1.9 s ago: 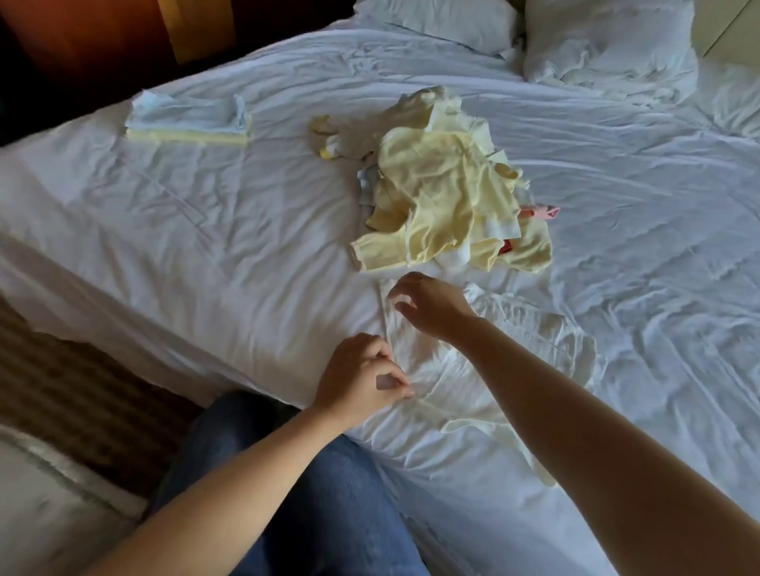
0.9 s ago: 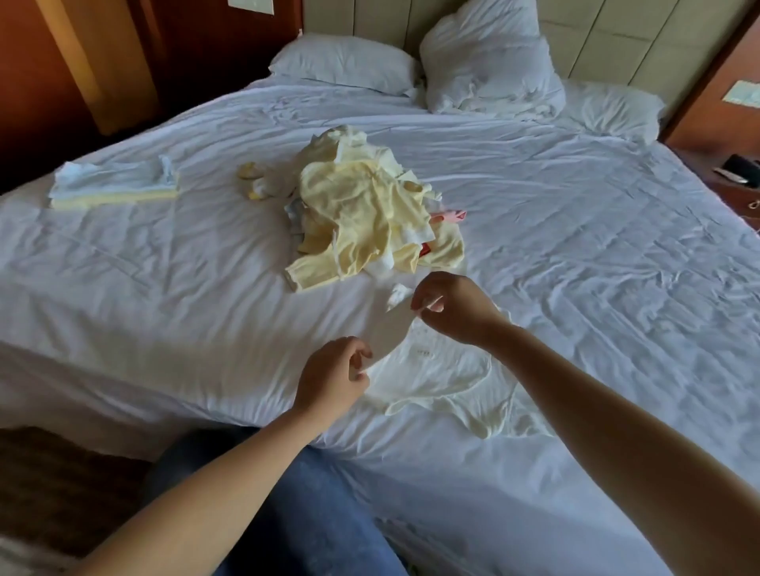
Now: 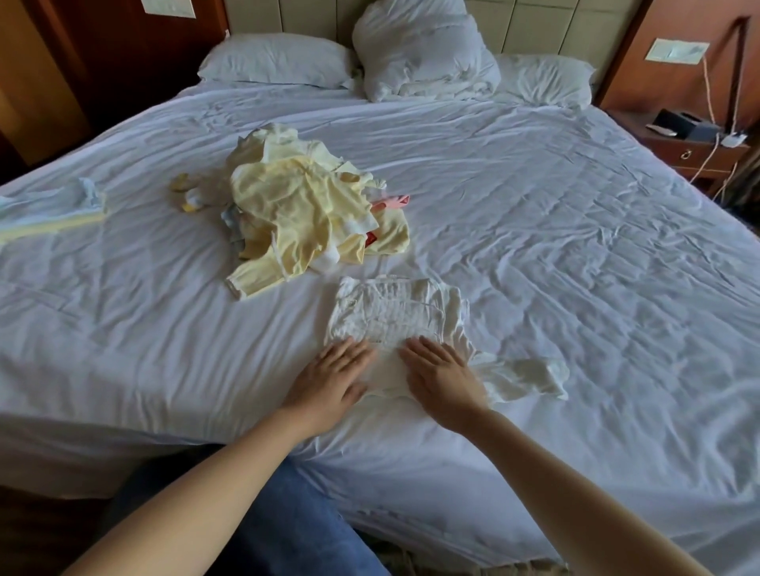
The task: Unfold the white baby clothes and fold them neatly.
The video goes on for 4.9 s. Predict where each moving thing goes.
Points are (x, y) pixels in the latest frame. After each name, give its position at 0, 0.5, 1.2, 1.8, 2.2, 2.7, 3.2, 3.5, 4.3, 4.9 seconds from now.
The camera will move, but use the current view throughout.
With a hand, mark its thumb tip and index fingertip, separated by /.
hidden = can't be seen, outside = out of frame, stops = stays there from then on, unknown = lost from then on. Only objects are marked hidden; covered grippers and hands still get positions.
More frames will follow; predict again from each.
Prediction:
left hand: (367, 377)/(372, 343) (441, 375)/(443, 346) (510, 407)/(515, 368) (443, 331)/(443, 327) (361, 352)/(363, 332) (374, 402)/(379, 351) (328, 391)/(339, 376) (331, 362)/(329, 365) (342, 285)/(336, 288) (383, 324)/(385, 308)
right hand: (409, 373)/(399, 346) (492, 366)/(476, 337) (540, 363)/(551, 365) (486, 310)/(467, 319) (423, 369)/(412, 343) (445, 392)/(428, 361) (447, 409)/(439, 399) (457, 379)/(457, 382) (472, 296)/(465, 302) (429, 325)/(430, 304)

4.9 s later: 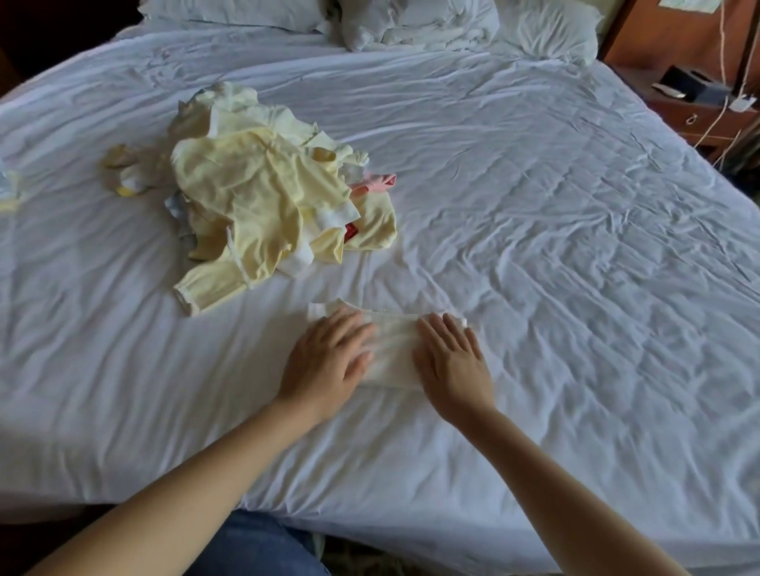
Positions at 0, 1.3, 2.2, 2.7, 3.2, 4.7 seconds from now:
white baby shirt: (389, 348) (390, 358) (103, 311) outside outside outside
left hand: (366, 348)/(368, 324) (328, 347)/(324, 321) (0, 318)/(13, 272) outside outside outside
right hand: (421, 348)/(421, 317) (450, 364)/(440, 327) (215, 288)/(193, 252) outside outside outside

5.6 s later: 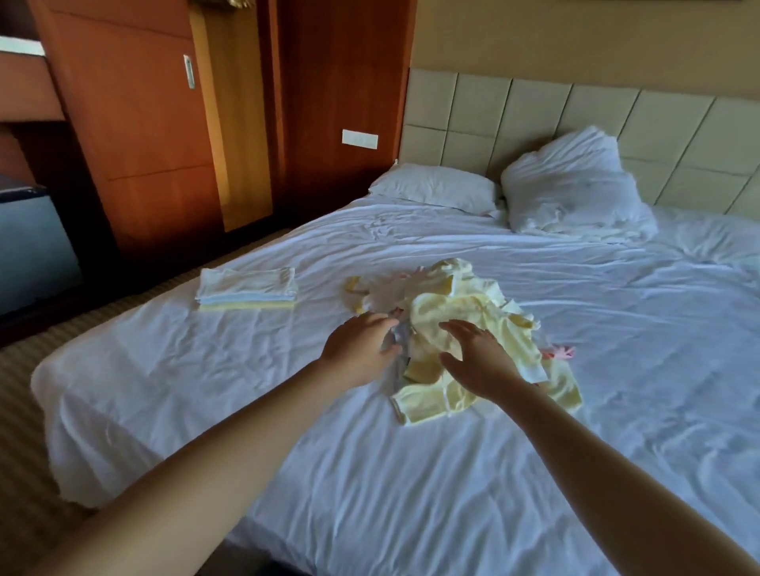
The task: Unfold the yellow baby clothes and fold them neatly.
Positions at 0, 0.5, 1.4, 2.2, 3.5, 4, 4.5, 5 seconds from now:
yellow baby shirt with white trim: (457, 341) (462, 371) (485, 370) (461, 498) (443, 355) (449, 444) (450, 494) (453, 502)
left hand: (401, 341)/(397, 314) (428, 315)/(427, 295) (466, 298)/(460, 301) (405, 474)/(417, 437) (480, 257)/(477, 272) (483, 385)/(481, 393) (416, 479)/(428, 464) (425, 494)/(428, 500)
right hand: (440, 355)/(439, 321) (462, 303)/(463, 279) (516, 301)/(506, 308) (480, 510)/(447, 499) (532, 254)/(529, 266) (526, 394)/(536, 397) (525, 498)/(512, 478) (541, 522)/(535, 512)

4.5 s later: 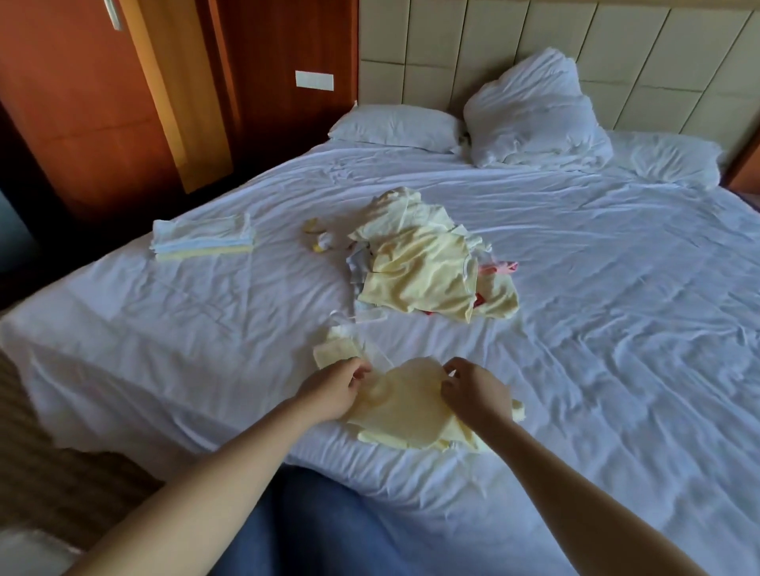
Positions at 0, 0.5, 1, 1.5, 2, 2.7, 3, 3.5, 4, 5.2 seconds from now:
yellow baby shirt with white trim: (410, 404) (415, 408) (413, 365) (422, 361) (417, 364) (417, 372) (423, 389) (428, 390) (430, 391) (424, 292)
left hand: (359, 378)/(372, 366) (369, 389)/(373, 395) (376, 306)/(360, 318) (378, 296)/(365, 300) (364, 316)/(372, 315) (388, 344)/(369, 341) (385, 349)/(375, 351) (411, 353)/(390, 380) (406, 377)/(398, 382) (367, 239)/(366, 243)
right hand: (450, 380)/(442, 367) (467, 399)/(464, 394) (485, 330)/(493, 349) (505, 318)/(516, 326) (503, 308)/(502, 320) (499, 311)/(491, 309) (486, 308)/(485, 311) (480, 317)/(483, 326) (486, 326)/(487, 335) (505, 218)/(504, 232)

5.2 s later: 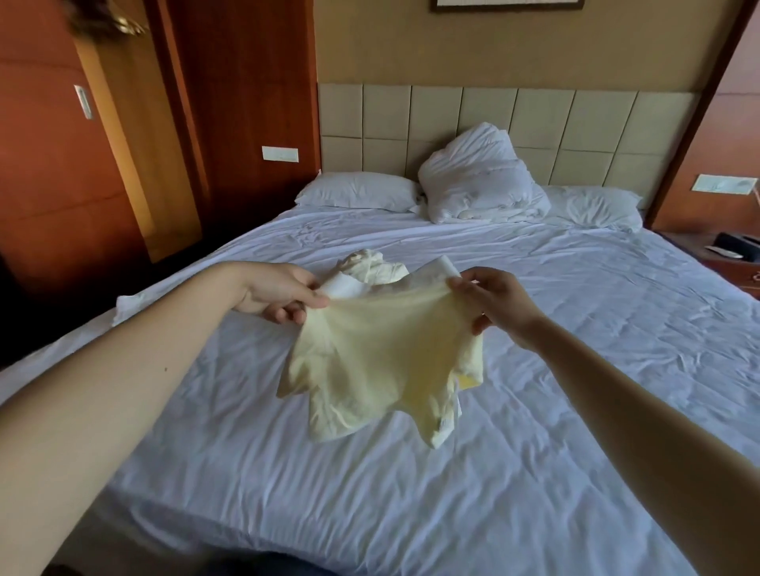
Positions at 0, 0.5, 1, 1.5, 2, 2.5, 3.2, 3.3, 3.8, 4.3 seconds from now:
yellow baby shirt with white trim: (386, 350) (389, 373) (388, 338) (374, 421) (377, 427) (376, 430) (349, 431) (351, 432) (367, 435) (370, 435)
left hand: (329, 306)/(328, 309) (329, 304)/(327, 311) (319, 350)/(328, 350) (290, 467)/(297, 469) (350, 453)/(337, 452) (355, 433)/(354, 429) (266, 451)/(248, 473) (267, 452)/(249, 476) (343, 499)/(352, 498) (420, 534)/(414, 494)
right hand: (449, 279)/(450, 291) (456, 309)/(460, 311) (439, 361)/(438, 353) (429, 483)/(424, 478) (407, 451)/(396, 452) (370, 424)/(364, 414) (306, 423)/(278, 415) (314, 425)/(293, 420) (398, 497)/(403, 485) (463, 475)/(444, 468)

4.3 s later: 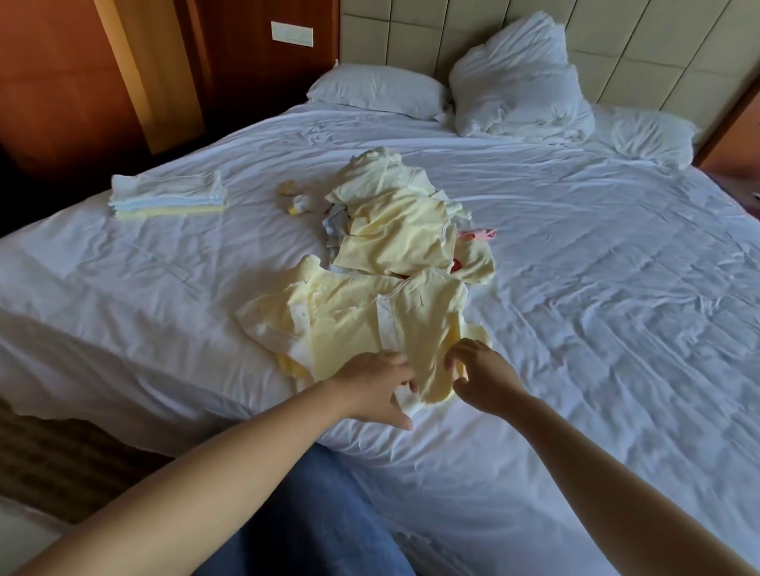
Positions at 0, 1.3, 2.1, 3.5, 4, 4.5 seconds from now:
yellow baby shirt with white trim: (374, 333) (376, 332) (377, 353) (364, 346) (372, 350) (369, 334)
left hand: (414, 423)/(411, 390) (423, 371)/(413, 380) (387, 309)/(381, 295) (349, 285)/(354, 279) (351, 264)/(354, 264) (363, 298)/(371, 288)
right hand: (461, 379)/(444, 371) (503, 372)/(503, 370) (408, 299)/(397, 289) (417, 288)/(414, 279) (435, 282)/(432, 283) (413, 307)/(413, 296)

